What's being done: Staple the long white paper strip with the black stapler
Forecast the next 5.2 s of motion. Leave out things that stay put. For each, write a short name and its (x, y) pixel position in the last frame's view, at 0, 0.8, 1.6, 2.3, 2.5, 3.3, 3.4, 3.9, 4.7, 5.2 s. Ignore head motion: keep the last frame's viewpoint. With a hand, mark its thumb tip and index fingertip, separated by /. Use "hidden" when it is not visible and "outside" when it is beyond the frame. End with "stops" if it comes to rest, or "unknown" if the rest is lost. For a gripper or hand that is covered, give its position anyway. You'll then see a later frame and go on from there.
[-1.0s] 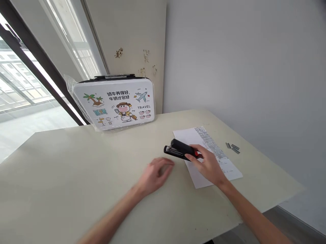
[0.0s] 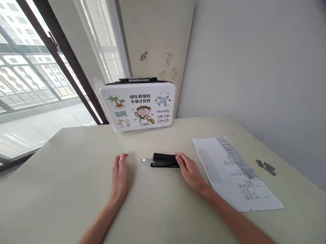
black stapler: (166, 161) (156, 178) (166, 164) (152, 150) (148, 146) stops
single staple strip: hidden hidden hidden (141, 168) (141, 167) hidden hidden hidden (252, 160) (252, 160)
left hand: (123, 155)/(129, 157) (137, 161)/(144, 156) (153, 172)/(153, 179) (138, 162)/(140, 160) (136, 161)/(140, 160) (144, 163)/(156, 163) (146, 163)/(159, 165) (149, 160)/(159, 163) (155, 167)/(148, 182) (155, 168)/(150, 179)
right hand: (177, 157)/(172, 156) (169, 187)/(156, 189) (175, 169)/(172, 162) (157, 153)/(157, 146) (152, 148)/(151, 141) (149, 176)/(143, 178) (156, 176)/(146, 177) (250, 153)/(243, 150) (183, 174)/(177, 177) (181, 175)/(175, 178)

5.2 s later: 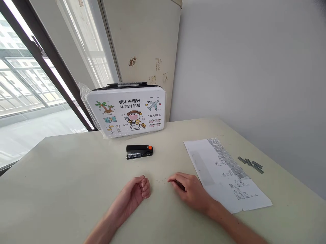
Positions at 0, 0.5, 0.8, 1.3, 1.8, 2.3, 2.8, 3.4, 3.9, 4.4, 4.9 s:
black stapler: (140, 151) (140, 151) (140, 151) (140, 151) (140, 151) (140, 151) (140, 151) (164, 150) (196, 186) (197, 186) (182, 168)
long white printed paper: (224, 172) (224, 172) (224, 172) (224, 172) (222, 174) (171, 206) (142, 217) (138, 218) stops
left hand: (146, 177)/(141, 189) (146, 178)/(141, 188) (145, 179)/(141, 188) (144, 179)/(141, 189) (144, 179)/(141, 190) (153, 187)/(156, 190) (151, 190)/(153, 177) (150, 193)/(150, 174) (149, 190)/(150, 172) stops
right hand: (173, 182)/(168, 185) (173, 182)/(168, 186) (174, 183)/(168, 186) (174, 182)/(169, 185) (215, 171)/(209, 158) (165, 217)/(161, 191) (154, 173)/(149, 163) (166, 151)/(169, 147) (200, 188)/(198, 181) (200, 188)/(198, 181) (185, 171)/(186, 163)

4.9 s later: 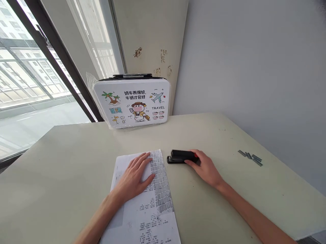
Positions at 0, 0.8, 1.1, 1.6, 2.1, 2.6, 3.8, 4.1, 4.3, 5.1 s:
black stapler: (183, 157) (140, 143) (140, 143) (140, 143) (140, 143) (140, 143) (198, 168) (197, 167) (198, 167) (204, 168)
bunch of staple strips: (252, 157) (244, 152) (229, 145) (156, 146) stops
left hand: (153, 175)/(155, 160) (157, 178)/(159, 162) (133, 154)/(133, 153) (128, 154)/(129, 156) (115, 152)/(112, 162) (119, 152)/(115, 163) (142, 165)/(135, 157) (140, 163)/(134, 155) (141, 163)/(139, 156) (180, 174)/(177, 171)
right hand: (186, 159)/(188, 153) (234, 147)/(247, 141) (222, 142)/(224, 140) (155, 139)/(150, 138) (176, 141)/(172, 143) (151, 147)/(149, 140) (202, 168)/(197, 162) (213, 158)/(204, 157) (211, 158)/(203, 157) (206, 169)/(203, 165)

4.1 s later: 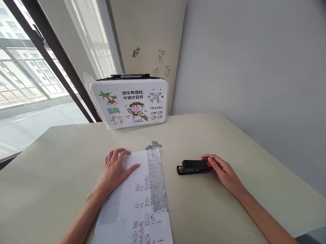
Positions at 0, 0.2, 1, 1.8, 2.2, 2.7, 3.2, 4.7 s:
black stapler: (195, 167) (196, 166) (202, 168) stops
single staple strip: hidden hidden (151, 146) (149, 142) (175, 166) (177, 169) (178, 169) (185, 172)
left hand: (137, 164)/(131, 155) (138, 163)/(137, 157) (178, 174)/(175, 172) (148, 142)/(147, 144) (174, 167)/(175, 165) (175, 170)/(176, 168) (176, 171)/(177, 168) (183, 176)/(183, 173)
right hand: (210, 158)/(202, 157) (208, 158)/(201, 157) (204, 169)/(201, 165) stops

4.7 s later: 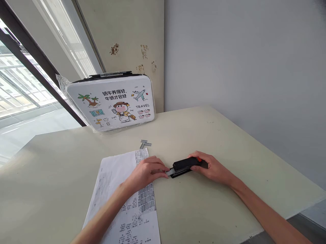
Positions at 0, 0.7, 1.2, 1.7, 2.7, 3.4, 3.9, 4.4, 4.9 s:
black stapler: (189, 166) (188, 166) (188, 178) (187, 183) (180, 194) (177, 194) (178, 194) (178, 195) (196, 185)
long white printed paper: (124, 198) (124, 198) (131, 204) (138, 210) (148, 207) (156, 196) (158, 196) (157, 195) (156, 194)
right hand: (190, 166)/(188, 162) (190, 166)/(188, 163) (190, 178)/(188, 173) (193, 177)/(187, 174) (164, 169)/(163, 164) (162, 171)/(164, 163) (162, 173)/(164, 165) (164, 173)/(164, 166) (163, 175)/(161, 164)

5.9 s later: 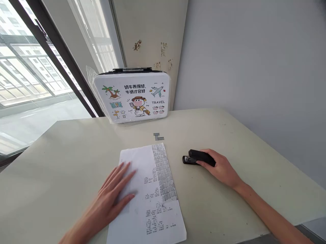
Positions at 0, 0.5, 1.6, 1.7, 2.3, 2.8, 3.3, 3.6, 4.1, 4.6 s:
black stapler: (199, 158) (196, 150) (199, 148) (200, 148) (217, 151) (228, 155) (221, 160) (220, 161) (221, 162) (223, 162)
long white printed paper: (147, 193) (147, 188) (146, 185) (147, 185) (177, 190) (189, 188) (198, 184) (201, 183) (202, 182) (205, 180)
left hand: (132, 196)/(136, 173) (131, 191)/(131, 167) (120, 206)/(124, 179) (120, 211)/(124, 182) (153, 209)/(155, 179) (167, 201)/(168, 172) (178, 195)/(178, 168) (181, 193)/(181, 167) (183, 192)/(183, 166) (186, 190)/(186, 164)
right hand: (199, 160)/(198, 155) (196, 153)/(196, 147) (199, 150)/(199, 146) (199, 150)/(200, 146) (216, 154)/(217, 148) (228, 158)/(228, 152) (221, 164)/(218, 156) (220, 165)/(217, 157) (221, 165)/(218, 157) (223, 165)/(221, 157)

